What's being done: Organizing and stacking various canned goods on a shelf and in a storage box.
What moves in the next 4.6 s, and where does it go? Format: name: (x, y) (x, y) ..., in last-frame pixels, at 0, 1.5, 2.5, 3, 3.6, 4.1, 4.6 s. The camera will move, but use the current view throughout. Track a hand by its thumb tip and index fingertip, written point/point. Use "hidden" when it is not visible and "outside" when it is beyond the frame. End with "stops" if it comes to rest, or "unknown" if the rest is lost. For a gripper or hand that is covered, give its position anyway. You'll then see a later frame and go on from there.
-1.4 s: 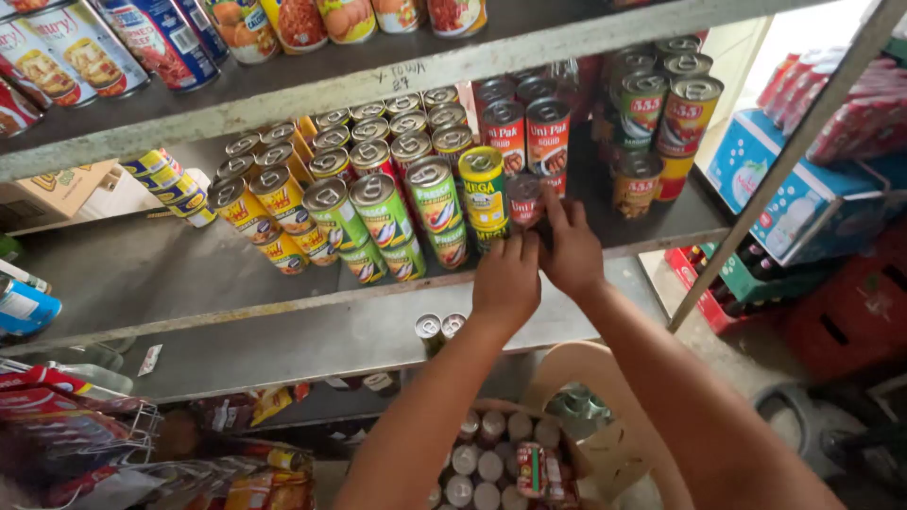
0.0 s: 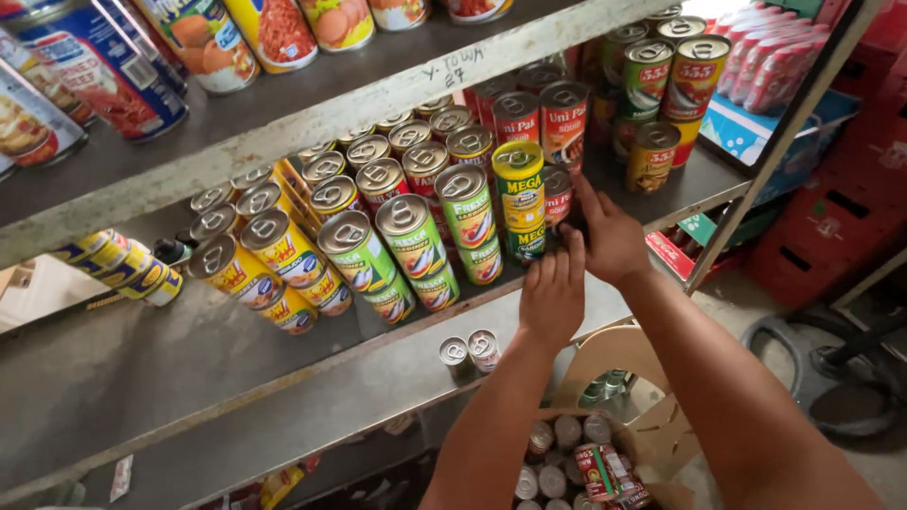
yellow and green Mega sardines can: (520, 180) (530, 186) (571, 203) hidden hidden (588, 403) (565, 465)
yellow and green Mega sardines can: (527, 238) (548, 238) (554, 250) (556, 266) (558, 289) (559, 454) (542, 487)
left hand: (574, 274)/(570, 231) (559, 246)/(515, 223) (553, 254)/(517, 227) (547, 254)/(519, 243) (576, 273)/(539, 259) (564, 445)/(545, 430) (538, 469)/(526, 473)
right hand: (564, 229)/(578, 171) (570, 217)/(587, 166) (550, 239)/(572, 192) (543, 235)/(554, 240) (585, 266)/(583, 246) (592, 429)/(588, 396) (569, 485)/(573, 468)

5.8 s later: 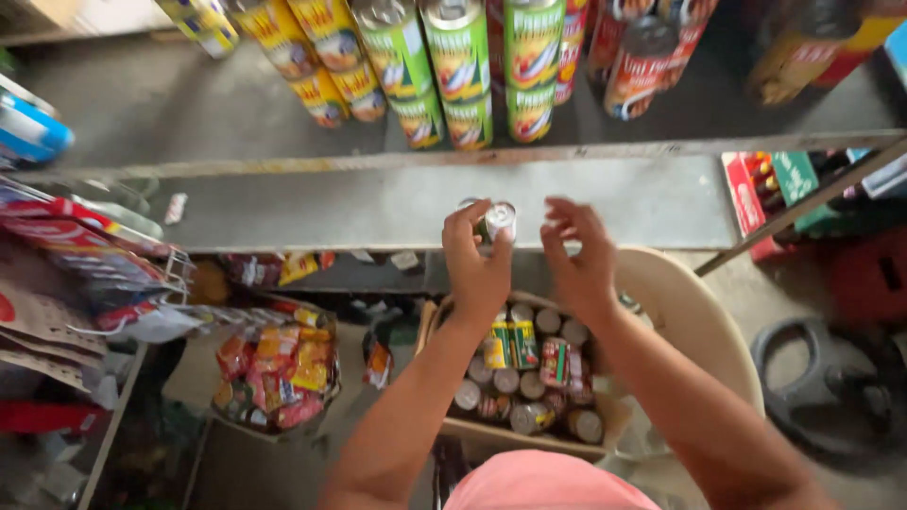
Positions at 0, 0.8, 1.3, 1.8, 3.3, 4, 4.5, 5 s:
light green Fresca sardines can: (533, 40) (515, 45) (569, 85) (559, 269) (514, 389) (508, 413) stops
light green Fresca sardines can: (530, 112) (511, 127) (528, 167) (516, 309) (480, 378) (468, 402) stops
light green Fresca sardines can: (456, 48) (456, 48) (456, 48) (456, 48) (456, 48) (456, 48) (463, 76) (515, 119)
light green Fresca sardines can: (468, 120) (468, 120) (468, 120) (468, 120) (468, 120) (468, 120) (462, 152) (480, 168)
left hand: (505, 235)/(486, 206) (526, 193)/(491, 149) (547, 188)/(502, 131) (533, 330)/(511, 280) (477, 376)/(468, 353) (481, 214)/(456, 184) (486, 158)/(438, 121) (500, 163)/(461, 128)
right hand: (544, 230)/(546, 205) (498, 100)/(539, 56) (536, 151)/(591, 78) (542, 302)/(560, 258) (509, 392)/(515, 353) (501, 202)/(518, 165) (444, 127)/(486, 55) (482, 160)/(517, 112)

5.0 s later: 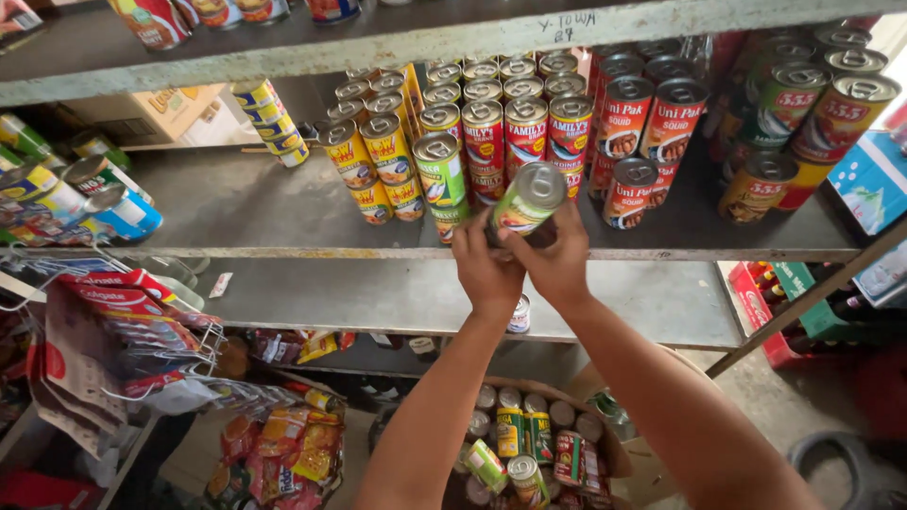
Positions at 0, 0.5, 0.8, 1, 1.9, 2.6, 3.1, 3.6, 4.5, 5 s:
light green Fresca sardines can: (527, 201) (577, 275) (544, 376) (538, 405) (490, 415) (467, 416) (467, 416) (467, 416) hidden hidden
light green Fresca sardines can: (500, 238) (501, 292) (487, 372) (481, 401) (472, 425) stops
light green Fresca sardines can: (441, 170) (441, 170) (441, 170) (441, 170) (441, 170) (441, 170) (444, 178) (511, 212) (558, 430) (545, 434)
light green Fresca sardines can: (449, 221) (449, 221) (449, 221) (449, 221) (449, 221) (449, 221) (453, 226) (481, 257) (507, 436) (512, 440)
left hand: (518, 236)/(487, 208) (527, 301)/(484, 274) (508, 381)/(477, 360) (497, 400)/(469, 384) (486, 442)/(465, 414) (467, 286)/(451, 264) (457, 220)/(431, 196) (505, 256)/(464, 216) (520, 438)/(490, 406) (517, 430)/(491, 417)
right hand: (503, 232)/(530, 196) (565, 315)/(578, 275) (548, 407)/(553, 370) (541, 437)/(545, 399) (500, 454)/(510, 440) (499, 317)/(496, 308) (444, 230)/(474, 179) (486, 249)/(513, 209) (548, 444)/(560, 411) (524, 443)/(553, 429)

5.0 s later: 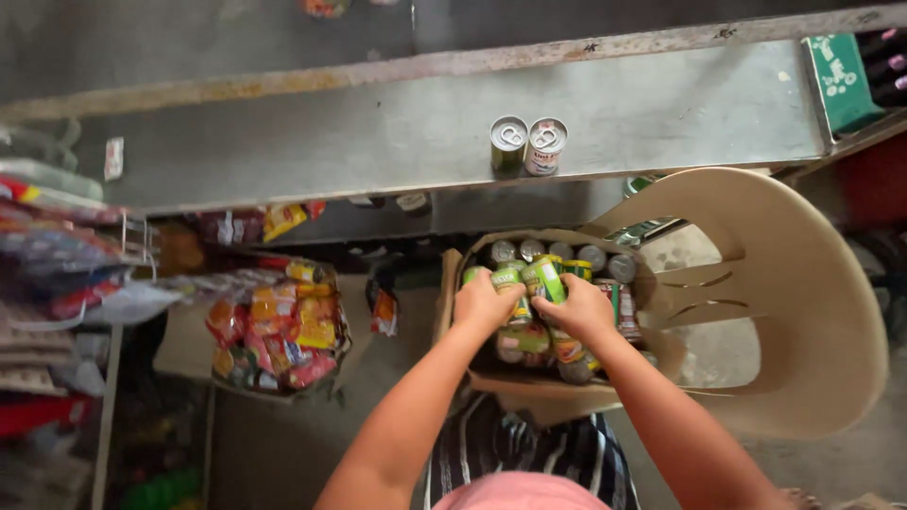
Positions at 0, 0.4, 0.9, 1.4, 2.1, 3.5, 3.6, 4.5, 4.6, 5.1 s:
light green Fresca sardines can: (544, 282) (535, 286) (527, 269) (536, 241) stops
light green Fresca sardines can: (509, 293) (498, 290) (489, 276) (491, 246) (495, 239) (495, 239) (495, 239) (491, 239) (487, 237) (488, 230)
dark olive-green can: (507, 144) (507, 144) (507, 144) (507, 144) (507, 144) (477, 93) (478, 91) (487, 193) stops
white Uni Pak mackerel can: (544, 146) (544, 146) (544, 146) (544, 146) (535, 171) (513, 99) (514, 100) (509, 160) stops
left hand: (524, 288)/(489, 276) (507, 286)/(482, 262) (495, 277)/(478, 251) (502, 261)/(498, 238) (494, 200)/(477, 168) (486, 103)/(459, 95) (483, 106)/(463, 99) (515, 286)/(493, 250) (516, 291)/(493, 249) (511, 293)/(494, 259)
right hand: (532, 299)/(560, 278) (525, 290)/(550, 284) (522, 269)/(545, 273) (527, 221)/(540, 221) (534, 166)/(561, 147) (513, 128)/(519, 90) (514, 126)/(518, 98) (521, 250)/(524, 224) (523, 274)/(521, 236) (530, 281)/(536, 252)

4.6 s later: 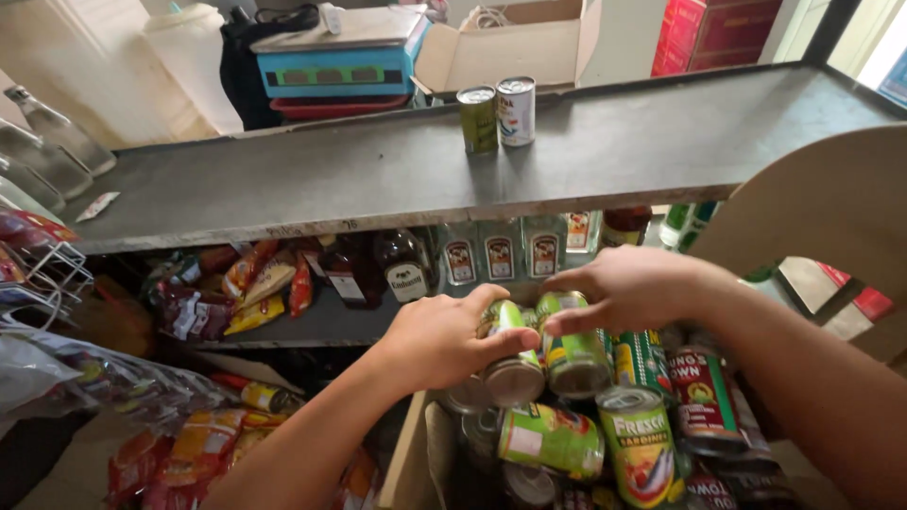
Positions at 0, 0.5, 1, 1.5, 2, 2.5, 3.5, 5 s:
light green Fresca sardines can: (572, 344) (580, 334) (596, 136) (573, 144) (606, 103) (548, 85) (566, 82) (636, 49)
light green Fresca sardines can: (509, 353) (509, 336) (495, 160) (512, 156) (534, 156) (544, 163) (564, 156) (626, 125)
left hand: (535, 341)/(499, 293) (524, 341)/(495, 285) (515, 178)/(475, 126) (525, 157)/(491, 122) (547, 175)/(531, 154) (554, 180)/(540, 156) (548, 178)/(538, 161) (495, 131)/(446, 115)
right hand: (549, 324)/(547, 281) (562, 327)/(571, 289) (596, 151)/(615, 77) (565, 147)/(596, 86) (587, 126)/(621, 88) (543, 109)/(554, 47) (570, 159)/(573, 114) (557, 171)/(568, 169)

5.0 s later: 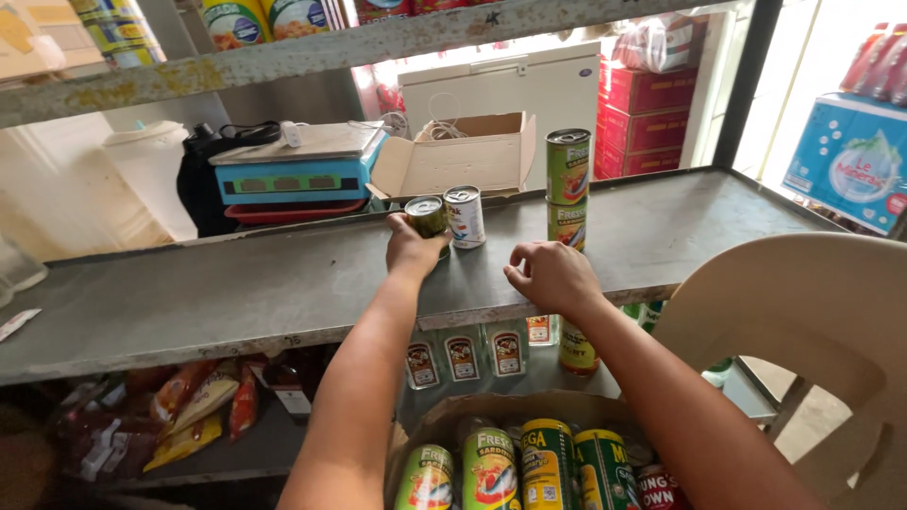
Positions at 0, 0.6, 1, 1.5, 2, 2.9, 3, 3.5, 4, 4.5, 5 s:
light green Fresca sardines can: (490, 470) (490, 470) (490, 470) (490, 470) (490, 470) (490, 470) (490, 470) (490, 470) (490, 470) (463, 487) (468, 485)
dark olive-green can: (428, 225) (448, 149) (452, 166) (435, 168) (394, 179) (357, 189) (358, 194) (373, 257) stops
white Uni Pak mackerel can: (465, 217) (465, 217) (465, 217) (458, 225) (413, 241) (391, 246) (393, 250) (393, 259) stops
left hand: (449, 230)/(403, 216) (469, 160)/(426, 151) (482, 186)/(441, 174) (464, 191)/(427, 181) (424, 203)/(385, 193) (408, 209)/(371, 207) (410, 210)/(374, 210) (388, 208)/(333, 201) (492, 478)/(474, 434) outside/(470, 428) (502, 506)/(485, 419)
right hand: (506, 269)/(516, 267) (505, 269)/(518, 266) (500, 273)/(514, 267) (499, 276)/(515, 270) (494, 279)/(511, 276) (494, 280)/(509, 280) (493, 283)/(506, 276) (492, 278)/(504, 277) (496, 323)/(494, 309) outside outside

